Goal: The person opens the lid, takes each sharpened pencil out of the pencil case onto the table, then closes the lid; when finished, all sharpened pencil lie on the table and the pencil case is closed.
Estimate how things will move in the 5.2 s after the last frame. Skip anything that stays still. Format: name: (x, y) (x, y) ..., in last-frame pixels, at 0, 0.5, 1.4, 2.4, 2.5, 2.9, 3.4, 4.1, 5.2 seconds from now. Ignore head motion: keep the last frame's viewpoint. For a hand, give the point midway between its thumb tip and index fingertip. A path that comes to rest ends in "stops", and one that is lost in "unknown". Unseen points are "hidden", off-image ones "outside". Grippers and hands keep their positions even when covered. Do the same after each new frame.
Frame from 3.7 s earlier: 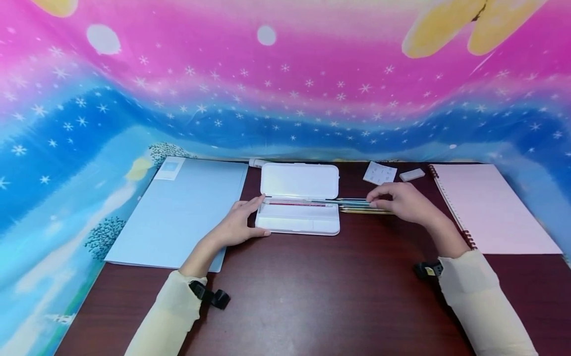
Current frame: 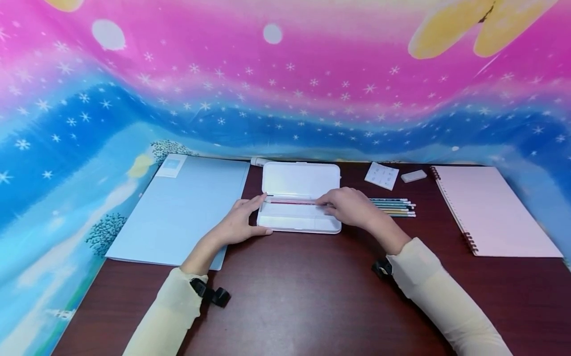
pink pencil: (300, 203) (302, 212) (338, 201) (384, 217) stops
right hand: (314, 207) (315, 212) (354, 205) (407, 218) (407, 219) (399, 218) (399, 215) (348, 184) (328, 188)

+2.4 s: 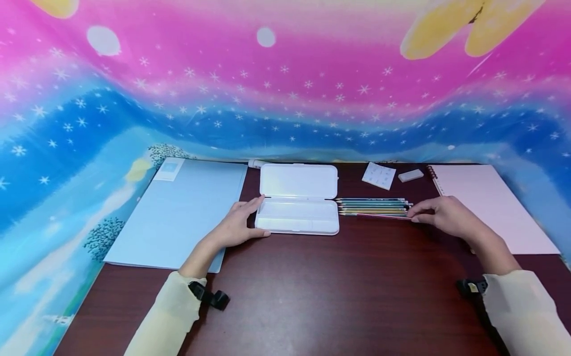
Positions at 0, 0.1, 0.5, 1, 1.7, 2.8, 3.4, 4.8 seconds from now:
white pencil case: (298, 201) (298, 201) (298, 201) (298, 201) (298, 201) (298, 200) (298, 200) (297, 214)
right hand: (404, 218) (404, 218) (397, 217) (396, 215) (345, 185) (325, 189) (334, 175) (318, 213)

